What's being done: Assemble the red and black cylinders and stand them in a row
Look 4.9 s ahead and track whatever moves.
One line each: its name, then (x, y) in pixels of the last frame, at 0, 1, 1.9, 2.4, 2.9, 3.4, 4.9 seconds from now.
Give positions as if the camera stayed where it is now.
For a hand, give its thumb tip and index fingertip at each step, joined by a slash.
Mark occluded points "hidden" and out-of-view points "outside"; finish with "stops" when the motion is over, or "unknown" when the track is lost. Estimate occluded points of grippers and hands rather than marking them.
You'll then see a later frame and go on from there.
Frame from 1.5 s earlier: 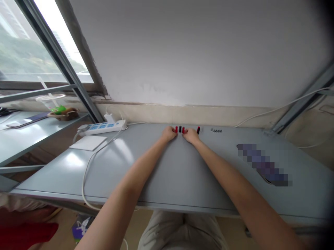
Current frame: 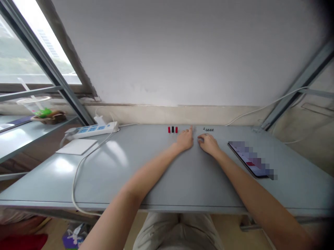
left hand: (191, 138)/(191, 126) (179, 137)/(179, 136) (183, 136)/(182, 135) (185, 138)/(184, 136) (183, 134)/(183, 133) (172, 130)/(173, 132) (186, 142)/(188, 138)
right hand: (199, 140)/(198, 138) (193, 139)/(191, 136) (195, 134)/(196, 135) (192, 138)/(190, 137) (189, 140)/(188, 139) (182, 135)/(182, 135) (190, 134)/(190, 134)

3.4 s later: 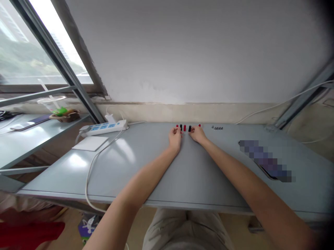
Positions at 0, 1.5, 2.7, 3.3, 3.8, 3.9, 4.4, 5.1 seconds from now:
red cylinder: (199, 126) (198, 129) (196, 134) (197, 135) (199, 130) (199, 130) (194, 129) (194, 128)
left hand: (180, 128)/(181, 130) (194, 140)/(196, 136) (194, 134)/(193, 133) (196, 137)/(194, 137) (185, 128)/(186, 132) (184, 128)/(186, 133) (190, 137)/(189, 141) (194, 142)/(193, 146)
right hand: (189, 133)/(189, 133) (197, 132)/(198, 133) (203, 137)/(202, 135) (201, 134)/(198, 132) (198, 135)/(198, 135) (197, 135)/(196, 135) (194, 134)/(196, 132) (195, 139)/(196, 134)

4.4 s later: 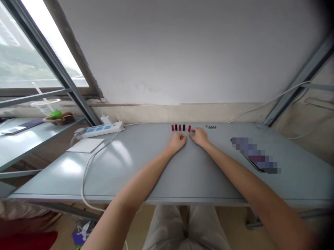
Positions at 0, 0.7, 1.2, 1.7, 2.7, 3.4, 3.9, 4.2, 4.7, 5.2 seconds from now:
red cylinder: (189, 128) (189, 128) (189, 128) (189, 128) (189, 128) (190, 132) (187, 132) (187, 135) (191, 135) (194, 125)
left hand: (186, 137)/(184, 141) (189, 141)/(188, 145) (189, 141)/(187, 144) (189, 141)/(187, 144) (186, 139)/(185, 142) (189, 136)/(186, 130) (185, 132)/(185, 131) (186, 135)/(187, 134) (188, 136)/(188, 134) (187, 138)/(188, 139)

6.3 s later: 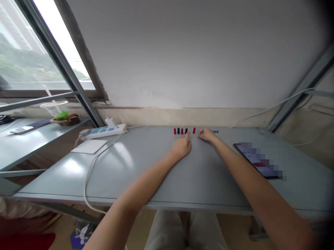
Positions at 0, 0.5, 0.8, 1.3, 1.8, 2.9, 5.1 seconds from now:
black cylinder: (186, 131) (189, 132) (191, 133) (191, 137) (191, 136) (188, 136) hidden
left hand: (189, 142)/(190, 133) (188, 138)/(186, 127) (188, 133)/(190, 131) (192, 137)/(192, 135) (192, 137)/(193, 136) (190, 135)/(188, 136) unknown
right hand: (198, 136)/(199, 136) (198, 139)/(198, 141) (199, 136)/(198, 138) (194, 133)/(196, 139) (194, 133)/(195, 137) (194, 140)/(193, 139) (197, 136)/(198, 135)

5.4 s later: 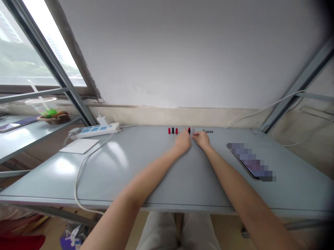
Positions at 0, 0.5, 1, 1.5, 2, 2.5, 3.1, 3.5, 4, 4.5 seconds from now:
red cylinder: (176, 131) (177, 132) (177, 134) (182, 136) (185, 139) (185, 140) (181, 134) (180, 134) (188, 133) (189, 134)
left hand: (188, 138)/(186, 133) (179, 138)/(176, 126) (176, 135)/(177, 134) (179, 137)/(181, 136) (181, 139)/(183, 139) (182, 138)/(182, 136) (180, 132)/(180, 135) (180, 133)/(180, 134) (189, 136)/(188, 136) (190, 138)/(189, 138)
right hand: (192, 136)/(192, 136) (192, 136)/(193, 135) (194, 138)/(195, 139) (188, 140)/(186, 136) (188, 141)/(185, 139) (187, 141)/(186, 142) (186, 140)/(186, 139) (192, 140)/(192, 139) stops

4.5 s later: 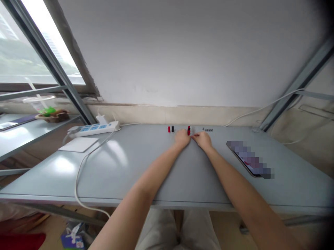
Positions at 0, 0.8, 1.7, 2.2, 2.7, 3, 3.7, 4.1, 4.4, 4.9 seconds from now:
black cylinder: (173, 129) hidden (184, 133) (183, 132) (182, 133) (183, 133) (187, 135) stops
left hand: (190, 136)/(188, 136) (174, 136)/(172, 125) (180, 133)/(180, 131) (180, 132)/(180, 130) (181, 130)/(180, 132) (186, 134)/(183, 136) (188, 138)/(187, 138) (188, 139)/(188, 140) (190, 139)/(188, 139) (172, 131)/(173, 123)
right hand: (191, 136)/(193, 137) (191, 137)/(193, 137) (188, 130)/(189, 137) (187, 131)/(187, 133) (188, 137)/(186, 137) (188, 139)/(187, 138) (193, 139)/(194, 139) stops

